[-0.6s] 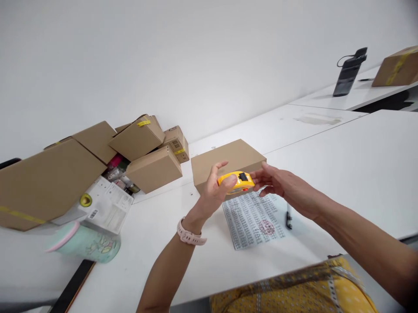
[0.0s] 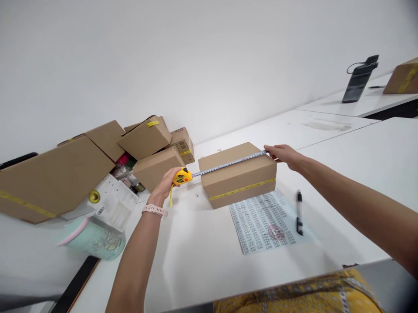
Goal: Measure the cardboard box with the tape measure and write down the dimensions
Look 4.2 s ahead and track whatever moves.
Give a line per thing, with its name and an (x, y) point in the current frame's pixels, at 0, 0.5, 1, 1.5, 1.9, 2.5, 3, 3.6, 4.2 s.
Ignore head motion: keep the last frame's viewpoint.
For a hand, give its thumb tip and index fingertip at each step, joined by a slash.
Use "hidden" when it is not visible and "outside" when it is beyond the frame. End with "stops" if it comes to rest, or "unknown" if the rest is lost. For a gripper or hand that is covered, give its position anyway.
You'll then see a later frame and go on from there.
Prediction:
yellow tape measure: (182, 177) (188, 177) (208, 220) (255, 200) (262, 205) (274, 212) (233, 226) (200, 190) (267, 240)
cardboard box with yellow tape: (238, 174) (234, 173) (233, 171) (234, 174) (234, 175) (234, 176) (237, 173) (243, 168) (239, 165)
left hand: (182, 167)/(183, 171) (189, 165)/(191, 170) (214, 219)/(221, 206) (244, 180)/(252, 187) (249, 183)/(258, 191) (254, 189)/(265, 197) (226, 215)/(222, 202) (194, 182)/(196, 177) (267, 233)/(258, 217)
right hand: (263, 146)/(269, 153) (254, 151)/(261, 157) (250, 138)/(258, 145) (236, 142)/(232, 145) (229, 147)/(228, 152) (228, 149)/(228, 152) (258, 129)/(254, 128) (259, 140)/(262, 140) (249, 139)/(237, 136)

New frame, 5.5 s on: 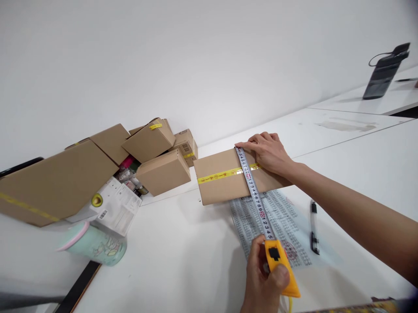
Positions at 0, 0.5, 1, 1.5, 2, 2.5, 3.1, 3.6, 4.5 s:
yellow tape measure: (281, 268) (280, 299) outside (232, 234) (215, 183) (216, 187) stops
cardboard box with yellow tape: (242, 174) (243, 195) (247, 191) stops
black and clear pen: (314, 227) (314, 227) (314, 227) (314, 227) (331, 223) (389, 241) (307, 201) (303, 200) (303, 201)
left hand: (280, 267)/(267, 238) outside/(264, 263) outside/(289, 294) (249, 249)/(219, 218) (243, 203)/(243, 191) (297, 259)/(296, 243) stops
right hand: (251, 145)/(236, 144) (265, 197)/(260, 186) (376, 193)/(340, 191) (310, 217)/(316, 221) (335, 223)/(318, 216) (371, 223)/(357, 222) (296, 221)/(305, 231) (294, 222)/(309, 233) (296, 222)/(311, 233)

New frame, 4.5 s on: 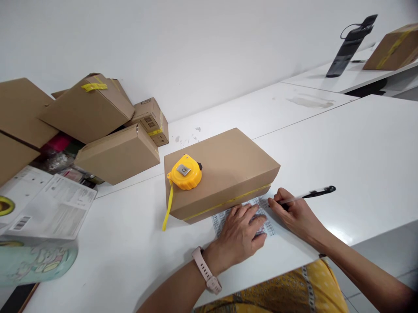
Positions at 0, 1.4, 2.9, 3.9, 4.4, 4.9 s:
yellow tape measure: (186, 173) (186, 173) (186, 173) (186, 173) (186, 173) (212, 176)
black and clear pen: (303, 197) (303, 194) (301, 194) (302, 194) (292, 203) (310, 228)
left hand: (267, 235)/(266, 219) (267, 235)/(266, 219) (267, 235)/(267, 219) (266, 234)/(267, 219) (229, 208)/(232, 195) (204, 187)/(192, 157)
right hand: (268, 200)/(279, 209) (269, 198)/(281, 207) (270, 198)/(282, 207) (272, 196)/(284, 206) (304, 193)/(287, 182) (325, 180)/(296, 174)

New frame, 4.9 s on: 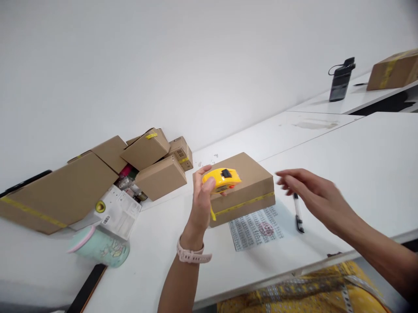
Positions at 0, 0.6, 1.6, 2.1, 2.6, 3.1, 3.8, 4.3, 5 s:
yellow tape measure: (222, 180) (185, 187) (184, 192) (253, 251) (272, 222) (274, 223) (204, 236) (201, 222) (267, 262)
cardboard box with yellow tape: (240, 189) (240, 189) (235, 188) (231, 191) (231, 191) (231, 191) (233, 188) (238, 181) (235, 181)
left hand: (215, 177)/(211, 169) (177, 181)/(181, 181) (177, 186)/(184, 188) (236, 249)/(246, 232) (257, 210)/(262, 208) (262, 204)/(266, 206) (202, 233)/(196, 222) (205, 224)/(195, 205) unknown
right hand: (286, 178)/(275, 178) (255, 148)/(265, 159) (248, 162)/(257, 171) (222, 155)/(234, 159) (223, 159)/(230, 161) (224, 159)/(230, 161) (274, 169)/(264, 168) (247, 154)/(250, 153) (246, 155)/(229, 154)

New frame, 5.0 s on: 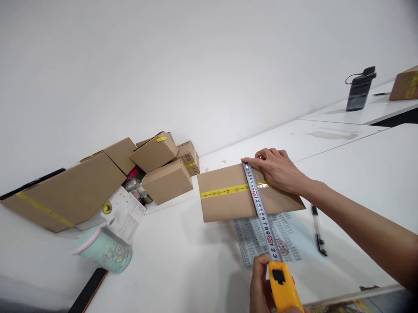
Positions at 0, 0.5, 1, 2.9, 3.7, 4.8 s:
yellow tape measure: (284, 286) (291, 291) (252, 308) (271, 304) (225, 174) (224, 175)
black and clear pen: (318, 230) (318, 230) (318, 230) (318, 230) (344, 233) (322, 220)
right hand: (262, 163)/(242, 161) (262, 164)/(243, 163) (263, 161)/(255, 145) (307, 249)/(301, 248) (326, 208)/(318, 207) (289, 222)/(296, 226)

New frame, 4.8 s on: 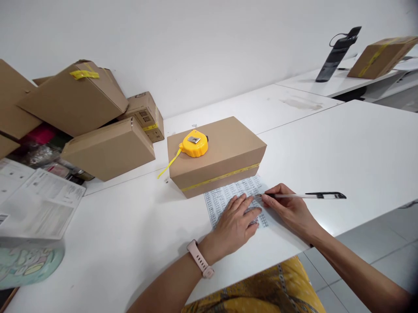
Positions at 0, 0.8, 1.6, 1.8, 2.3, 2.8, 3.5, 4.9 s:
black and clear pen: (302, 196) (298, 192) stops
right hand: (263, 196)/(268, 198) (262, 198)/(272, 205) (263, 198)/(273, 205) stops

